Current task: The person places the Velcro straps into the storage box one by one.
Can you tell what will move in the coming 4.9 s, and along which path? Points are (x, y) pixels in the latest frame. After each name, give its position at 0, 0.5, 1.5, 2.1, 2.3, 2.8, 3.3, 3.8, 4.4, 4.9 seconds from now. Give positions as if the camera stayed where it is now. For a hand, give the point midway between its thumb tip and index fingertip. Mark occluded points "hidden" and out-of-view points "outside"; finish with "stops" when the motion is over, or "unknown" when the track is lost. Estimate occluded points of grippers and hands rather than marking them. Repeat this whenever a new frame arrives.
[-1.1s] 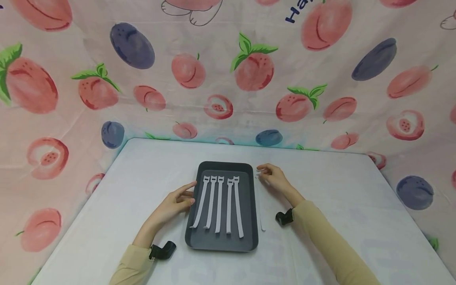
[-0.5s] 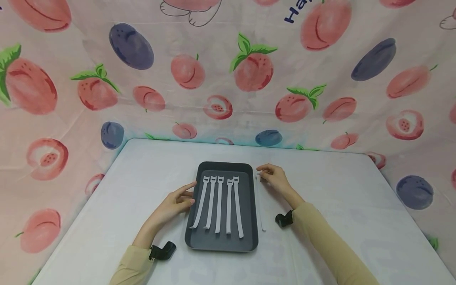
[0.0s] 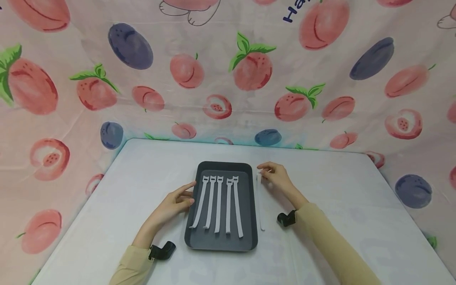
white Velcro strap: (259, 202) (260, 201) (264, 199) (269, 195) (271, 192) (273, 189) (270, 189) (264, 191) (253, 197) (249, 200)
right hand: (261, 169) (260, 166) (269, 167) (275, 163) (277, 160) (280, 156) (278, 155) (272, 156) (256, 163) (250, 167)

